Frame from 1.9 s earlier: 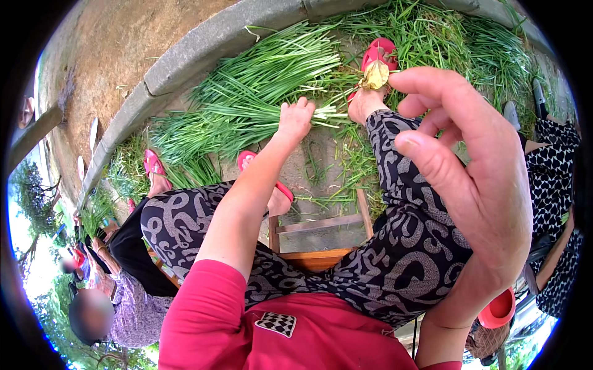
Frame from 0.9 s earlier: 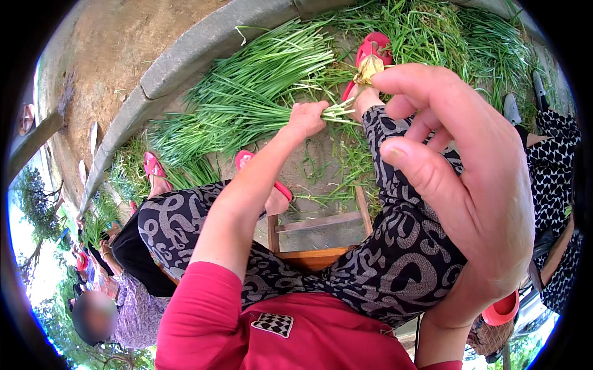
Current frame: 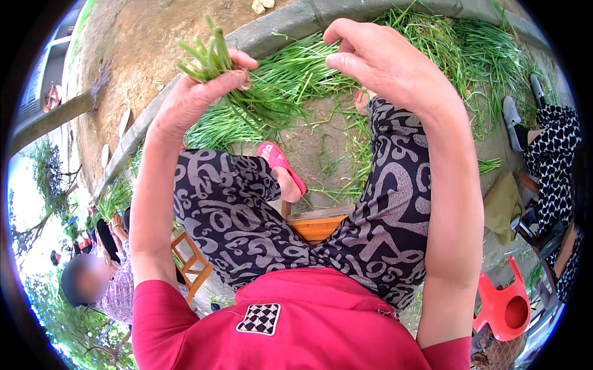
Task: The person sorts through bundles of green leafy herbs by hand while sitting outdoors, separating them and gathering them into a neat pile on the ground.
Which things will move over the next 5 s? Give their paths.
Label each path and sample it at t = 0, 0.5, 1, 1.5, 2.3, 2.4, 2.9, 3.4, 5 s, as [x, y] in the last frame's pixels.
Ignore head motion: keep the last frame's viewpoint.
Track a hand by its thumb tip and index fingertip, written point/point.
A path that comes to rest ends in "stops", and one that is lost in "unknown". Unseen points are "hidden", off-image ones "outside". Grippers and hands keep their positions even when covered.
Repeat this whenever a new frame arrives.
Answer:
bunch of green chives: [232, 79] [195, 82] [171, 82] [207, 10] [168, 43] [170, 43] [172, 40] [170, 48] [184, 47]
left hand: [243, 76]/[249, 66] [257, 95]/[274, 75] [264, 72]/[277, 55] [193, 31]/[241, 37] [197, 27]/[203, 24] [195, 27]/[201, 22] [203, 33]/[211, 29] [199, 29]/[200, 25] [195, 28]/[207, 26]
right hand: [336, 56]/[337, 38] [244, 77]/[301, 97] [238, 93]/[266, 89] [233, 19]/[236, 34] [220, 69]/[231, 43] [214, 69]/[228, 44] [211, 36]/[223, 43] [239, 21]/[249, 15] [242, 6]/[248, 13]

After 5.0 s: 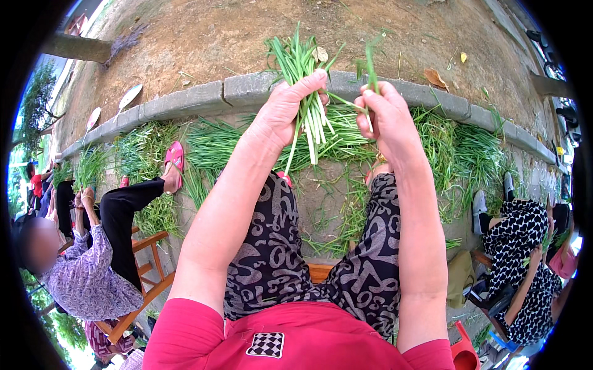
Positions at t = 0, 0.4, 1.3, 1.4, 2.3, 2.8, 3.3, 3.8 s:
bunch of green chives: [304, 83] [303, 85] [304, 84] [312, 85] [294, 89] [286, 87] [283, 89] [277, 87]
small bunch of green chives: [372, 79] [359, 78] [360, 76] [348, 81] [417, 88] [329, 108] [343, 87] [438, 88]
left hand: [321, 74]/[322, 76] [321, 75]/[324, 77] [328, 74]/[325, 81] [342, 82]/[341, 83] [308, 77]/[310, 80] [300, 72]/[306, 76] [297, 72]/[296, 74] [289, 68]/[289, 71]
right hand: [368, 88]/[363, 92] [360, 88]/[358, 96] [347, 99]/[349, 94] [333, 106]/[340, 97] [412, 90]/[409, 82] [310, 134]/[322, 122] [345, 109]/[344, 119] [447, 96]/[444, 97]

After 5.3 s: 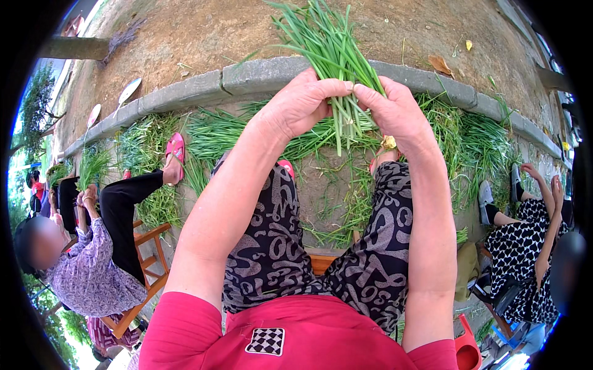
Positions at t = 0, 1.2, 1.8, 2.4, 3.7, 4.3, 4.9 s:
bunch of green chives: [329, 69] [282, 76] [293, 75] [313, 77] [344, 70] [330, 86] [335, 71]
small bunch of green chives: [366, 72] [429, 75] [423, 63] [408, 58] [390, 54] [416, 66] [372, 69]
left hand: [351, 82]/[356, 73] [300, 65]/[301, 65] [307, 59]/[307, 62] [327, 56]/[331, 58] [360, 69]/[365, 72] [348, 68]/[356, 73] [346, 56]/[358, 62]
right hand: [357, 87]/[354, 91] [433, 69]/[418, 67] [430, 67]/[412, 64] [419, 67]/[398, 65] [406, 61]/[390, 70] [416, 68]/[400, 66] [356, 94]/[359, 86]

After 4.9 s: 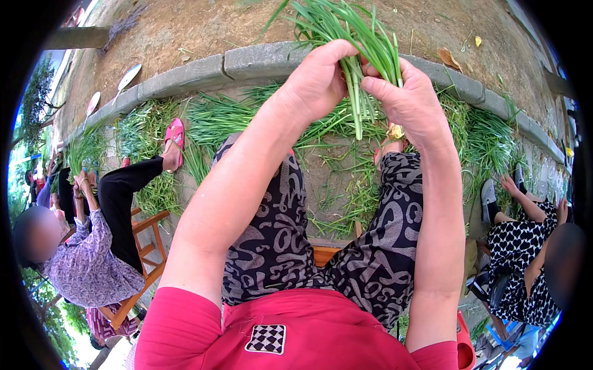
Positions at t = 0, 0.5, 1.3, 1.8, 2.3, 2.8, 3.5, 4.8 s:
bunch of green chives: [345, 55] [309, 50] [343, 60] [340, 61] [338, 55] [327, 58] [344, 54] [341, 59]
small bunch of green chives: [385, 55] [399, 52] [392, 51] [396, 48] [404, 50] [408, 50] [397, 50] [392, 58]
left hand: [358, 41]/[370, 48] [322, 25]/[325, 31] [379, 69]/[371, 67] [360, 57]/[365, 55] [365, 55]/[359, 45] [351, 50]/[348, 46] [370, 58]/[371, 47] [372, 64]/[370, 60]
right hand: [367, 80]/[370, 72] [386, 74]/[390, 72] [373, 73]/[374, 67] [394, 66]/[386, 63] [379, 66]/[387, 62] [405, 58]/[398, 60] [374, 71]/[378, 60] [381, 73]/[377, 68]

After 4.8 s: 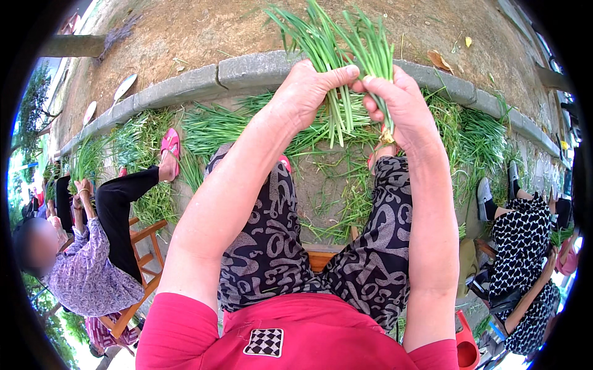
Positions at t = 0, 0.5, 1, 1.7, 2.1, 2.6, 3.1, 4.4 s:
bunch of green chives: [329, 67] [319, 67] [329, 65] [325, 63] [313, 68] [333, 71] [308, 74] [318, 72]
small bunch of green chives: [378, 63] [434, 64] [381, 60] [380, 61] [422, 60] [387, 59] [412, 56] [394, 55]
left hand: [358, 70]/[357, 66] [341, 58]/[338, 57] [352, 63]/[355, 61] [355, 65]/[352, 57] [332, 52]/[334, 56] [355, 69]/[357, 58] [314, 56]/[315, 51] [321, 46]/[333, 54]
right hand: [367, 78]/[364, 74] [419, 57]/[418, 60] [352, 83]/[362, 64] [362, 80]/[361, 68] [413, 57]/[412, 60] [365, 80]/[370, 68] [386, 68]/[398, 68] [379, 67]/[383, 63]

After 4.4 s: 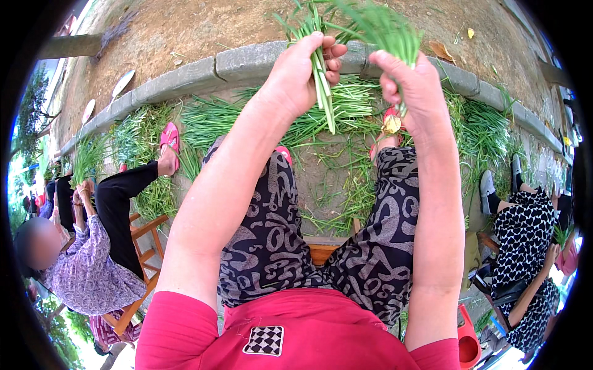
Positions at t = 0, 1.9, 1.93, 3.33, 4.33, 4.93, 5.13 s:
bunch of green chives: [317, 60] [327, 52] [327, 51] [327, 71] [331, 56] [283, 51] [282, 52]
small bunch of green chives: [397, 42] [405, 49] [404, 46] [422, 57] [388, 54] [416, 51] [420, 49]
left hand: [320, 33]/[333, 41] [354, 51]/[355, 37] [356, 53]/[356, 38] [350, 63]/[357, 60] [347, 51]/[350, 37] [290, 37]/[276, 28] [286, 37]/[276, 30]
right hand: [381, 54]/[385, 50] [380, 56]/[387, 58] [380, 56]/[386, 57] [415, 45]/[408, 47] [368, 66]/[367, 49] [395, 53]/[398, 48] [399, 53]/[400, 49]

